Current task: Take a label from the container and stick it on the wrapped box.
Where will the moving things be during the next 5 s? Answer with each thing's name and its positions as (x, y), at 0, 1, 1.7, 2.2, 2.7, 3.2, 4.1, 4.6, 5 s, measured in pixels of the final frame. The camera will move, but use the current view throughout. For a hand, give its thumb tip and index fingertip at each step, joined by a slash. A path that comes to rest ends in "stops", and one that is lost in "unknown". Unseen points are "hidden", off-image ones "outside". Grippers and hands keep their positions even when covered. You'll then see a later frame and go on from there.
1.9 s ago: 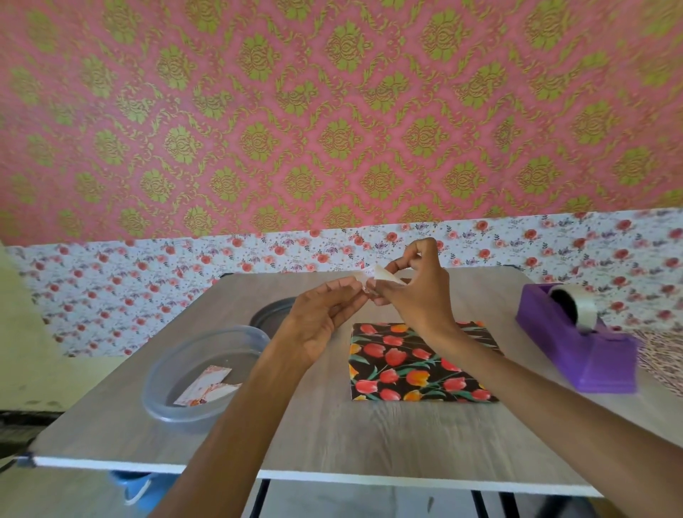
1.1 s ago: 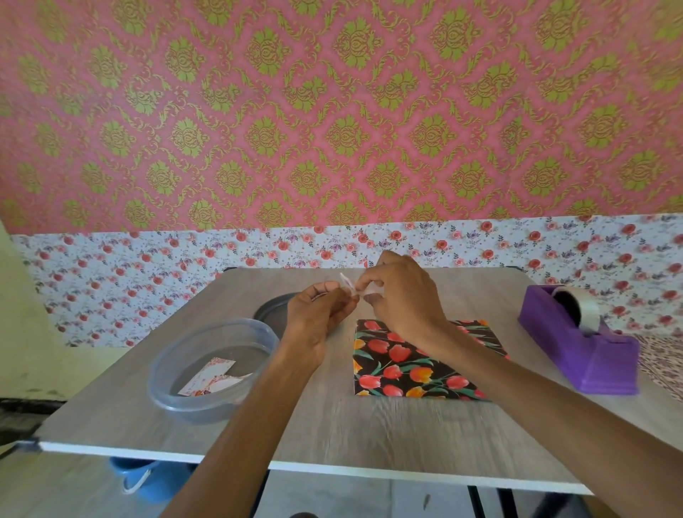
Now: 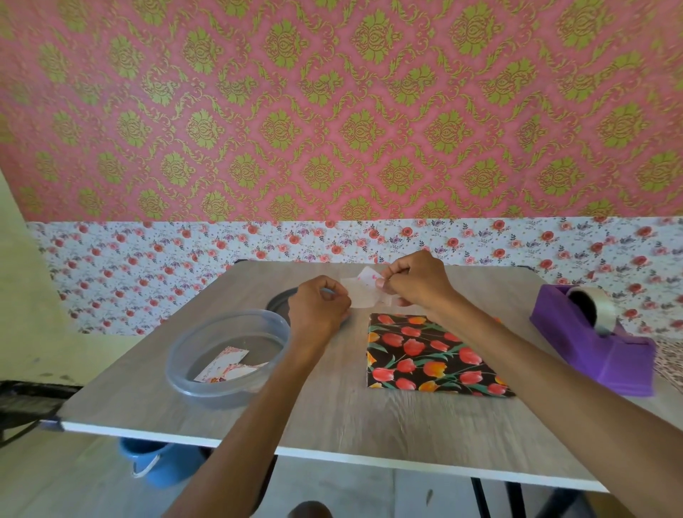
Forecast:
white gift label with red border: (371, 278) (400, 276) (417, 300) (432, 321) (437, 325) (433, 327) stops
white label backing paper: (356, 293) (337, 359) stops
left hand: (345, 297)/(347, 293) (372, 292)/(373, 304) (397, 298)/(403, 280) (405, 305)/(413, 306) (405, 309)/(415, 305) (411, 323)/(429, 315) (417, 350)/(423, 341) (443, 350)/(409, 319) (430, 350)/(409, 311)
right hand: (379, 282)/(384, 284) (406, 277)/(405, 271) (438, 289)/(434, 283) (445, 312)/(452, 303) (447, 315)/(451, 308) (450, 327)/(433, 323) (436, 360)/(425, 329) (423, 366)/(441, 318) (426, 370)/(445, 316)

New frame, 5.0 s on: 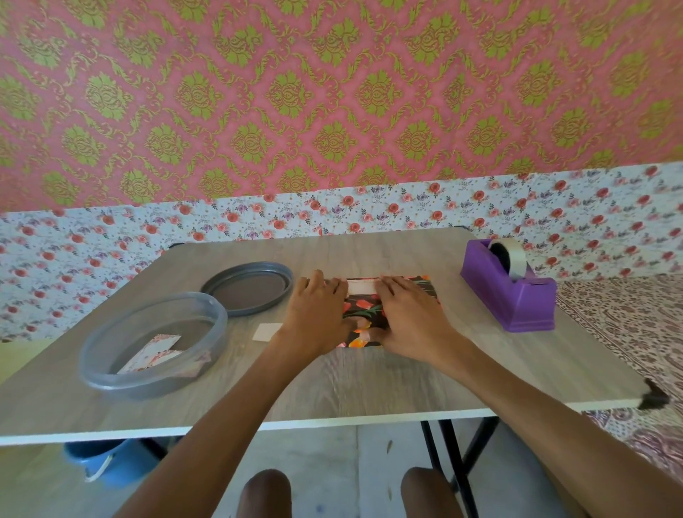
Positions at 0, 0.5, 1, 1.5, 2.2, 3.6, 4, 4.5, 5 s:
round grey lid: (246, 288) (246, 288) (246, 288) (246, 288) (246, 288) (194, 219) (160, 297) (151, 319) (137, 325)
left hand: (362, 312)/(342, 276) (356, 309)/(350, 300) (362, 310)/(343, 283) (358, 308)/(351, 302) (350, 308)/(343, 299) (114, 273)/(88, 256) (87, 294)/(85, 306) (82, 327)/(85, 350) (105, 334)/(96, 322)
right hand: (359, 332)/(376, 278) (368, 330)/(377, 297) (355, 335)/(370, 276) (370, 325)/(376, 297) (359, 333)/(378, 294) (231, 199)/(227, 196) (195, 275)/(207, 285) (197, 292)/(207, 305) (126, 311)/(177, 289)

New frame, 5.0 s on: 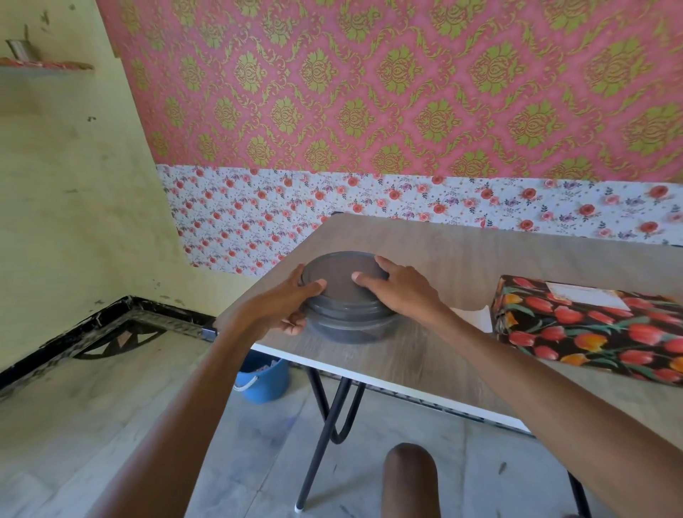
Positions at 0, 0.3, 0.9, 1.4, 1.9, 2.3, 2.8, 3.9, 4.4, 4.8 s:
white gift label with red border: (587, 296) (587, 296) (587, 296) (587, 296) (587, 296) (587, 296) (587, 296) (590, 292) (564, 239) (511, 207)
round grey lid: (347, 280) (347, 281) (347, 283) (368, 272) (379, 231) (372, 212) stops
clear plastic container with labels: (350, 317) (350, 317) (350, 317) (371, 305) (379, 253) (370, 230) stops
box wrapped in tulip paper: (593, 326) (593, 326) (593, 326) (593, 326) (593, 326) (593, 326) (593, 326) (592, 323) (558, 265) (503, 227)
left hand: (330, 281)/(317, 269) (327, 284)/(318, 270) (326, 282)/(311, 270) (347, 283)/(328, 285) (352, 255)/(348, 256) (362, 275)/(345, 253) (361, 275)/(344, 253) (579, 335)/(562, 281) (531, 279)/(536, 239) (485, 236)/(488, 216)
right hand: (351, 266)/(372, 255) (353, 272)/(377, 254) (353, 270)/(376, 254) (403, 274)/(414, 278) (403, 242)/(409, 246) (383, 220)/(397, 221) (384, 226)/(386, 215) (600, 361)/(609, 282) (563, 292)/(584, 235) (507, 245)/(523, 211)

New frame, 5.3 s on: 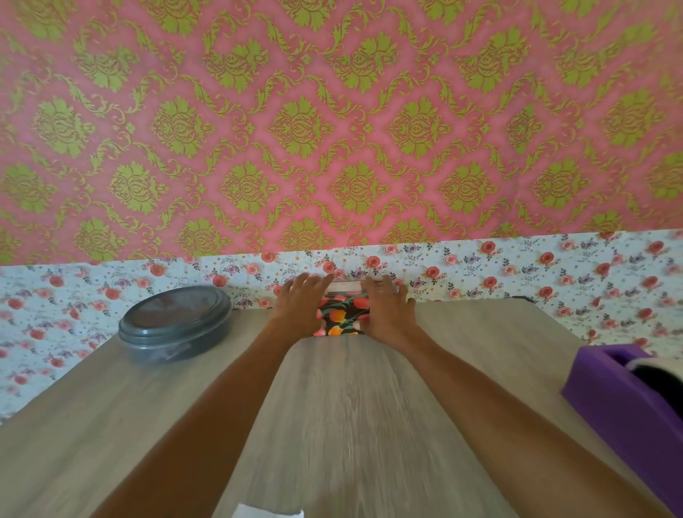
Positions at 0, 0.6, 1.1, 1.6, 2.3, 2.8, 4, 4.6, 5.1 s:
white label backing paper: (267, 513) (267, 513) hidden hidden hidden outside (113, 336) outside outside
left hand: (319, 319)/(328, 274) (378, 441)/(377, 423) (281, 503)/(225, 472) (412, 510)/(348, 468) (394, 512)/(356, 476) outside/(352, 505) (84, 299)/(69, 273) outside outside
right hand: (361, 323)/(370, 280) (502, 427)/(488, 428) outside outside outside outside/(409, 496) (120, 304)/(167, 278) outside outside

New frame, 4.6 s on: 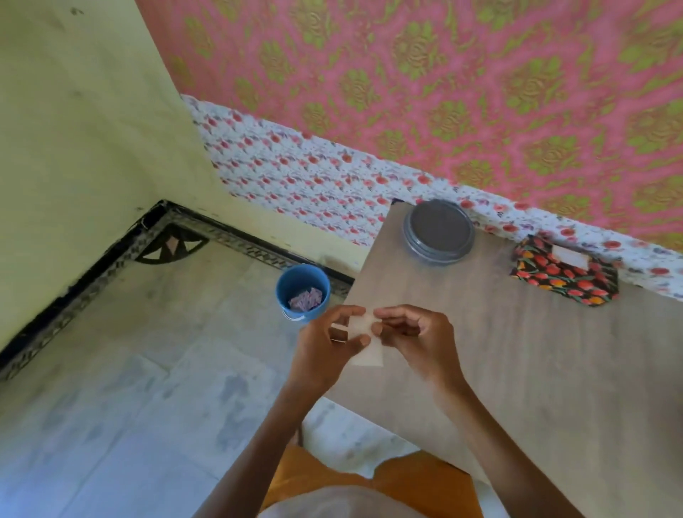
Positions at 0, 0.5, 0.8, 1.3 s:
white label backing paper: (365, 337) (298, 275) (290, 246) (287, 242)
left hand: (368, 337)/(363, 312) (300, 273)/(294, 260) (291, 249)/(293, 242) (286, 245)/(287, 242)
right hand: (372, 329)/(375, 314) (307, 262)/(310, 258) (297, 242)/(297, 231) (286, 239)/(288, 239)

